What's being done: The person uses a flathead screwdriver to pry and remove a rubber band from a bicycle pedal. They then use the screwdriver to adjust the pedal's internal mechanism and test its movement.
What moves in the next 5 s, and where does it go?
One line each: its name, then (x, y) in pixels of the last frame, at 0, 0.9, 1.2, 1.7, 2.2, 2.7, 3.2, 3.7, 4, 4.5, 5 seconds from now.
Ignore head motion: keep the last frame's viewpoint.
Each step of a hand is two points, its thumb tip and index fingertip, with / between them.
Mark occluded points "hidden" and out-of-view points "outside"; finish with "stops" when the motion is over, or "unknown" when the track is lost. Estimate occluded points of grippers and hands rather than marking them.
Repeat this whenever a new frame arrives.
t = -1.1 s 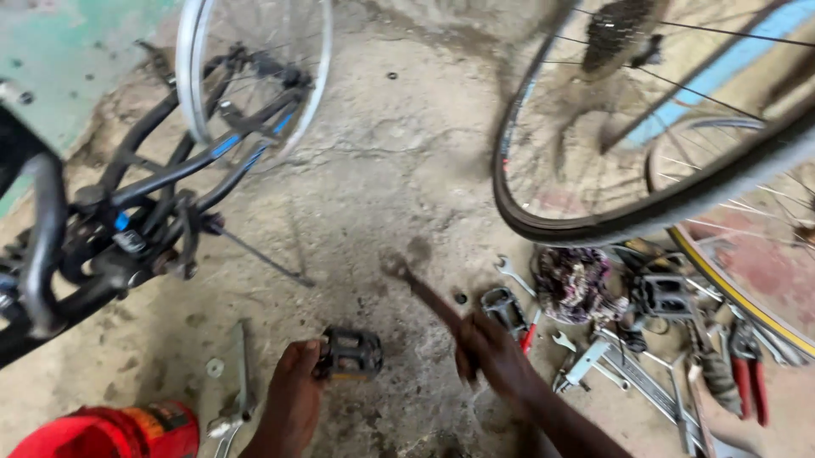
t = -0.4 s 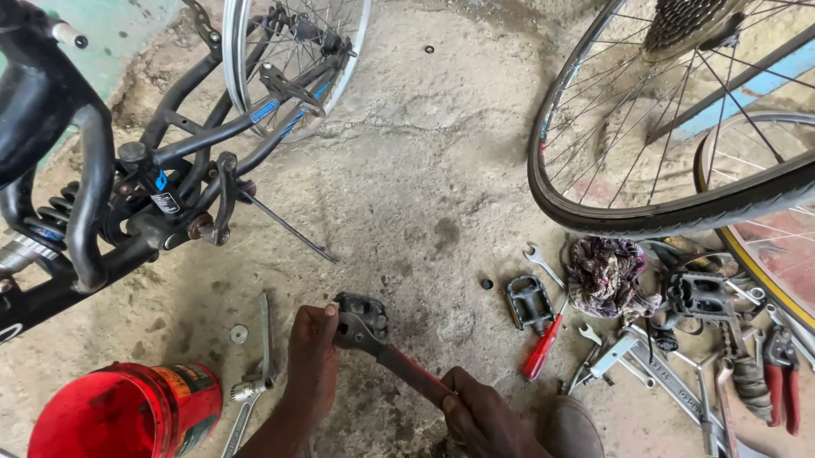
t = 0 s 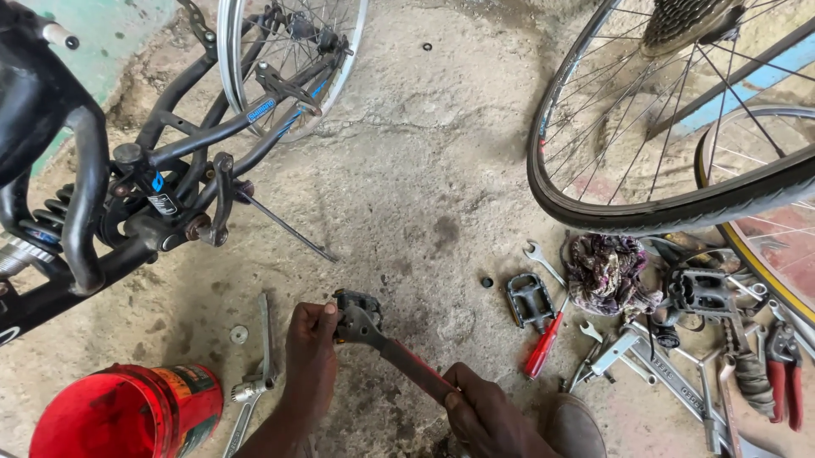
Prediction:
black bicycle pedal with orange reflector: (358, 314) (428, 370) (433, 362) (442, 358) (449, 376) (437, 391) (414, 375) (390, 365) (383, 356) (369, 358) (383, 352)
flat pedal wrench with red handle: (407, 364) (408, 415) (417, 418) (358, 457) hidden hidden hidden hidden (348, 427) (336, 434) (368, 441)
three-way Y socket wrench: (700, 368) (700, 368) (700, 368) (700, 368) (700, 368) (700, 368) (700, 368) (705, 362) (687, 342) (665, 333) (542, 367)
left hand: (330, 310)/(331, 322) (395, 341)/(402, 341) (390, 336)/(406, 363) (390, 346)/(409, 351) (404, 367)/(418, 364) (398, 358)/(424, 366) (374, 347)/(403, 363) (350, 339)/(377, 349) (347, 333)/(376, 346) (332, 334)/(359, 347) (354, 332)/(375, 342)
right hand: (450, 400)/(445, 409) (449, 373)/(440, 354) (442, 391)/(430, 357) (460, 375)/(444, 354) (456, 384)/(447, 376) (455, 390)/(451, 389) (601, 324)/(591, 324) (702, 356)/(704, 365) (682, 321)/(668, 348) (633, 330)/(655, 346) (536, 351)/(523, 376)

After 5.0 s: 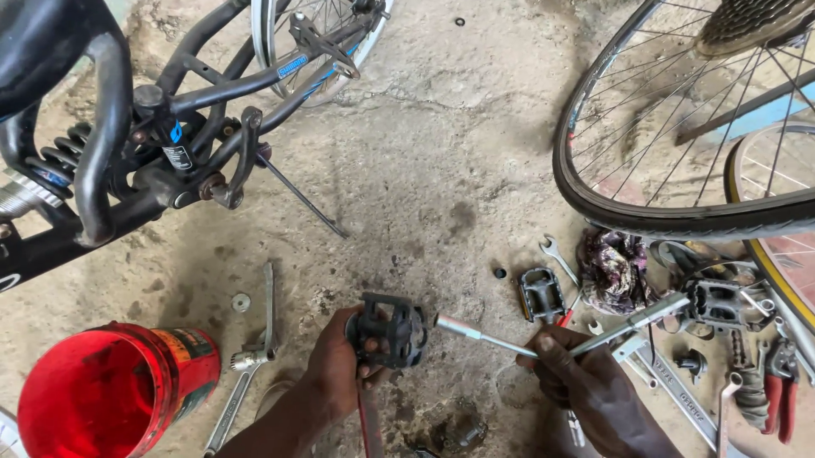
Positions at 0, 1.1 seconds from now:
three-way Y socket wrench: (558, 358) (567, 330)
right hand: (545, 342)/(530, 365) (576, 320)/(563, 328)

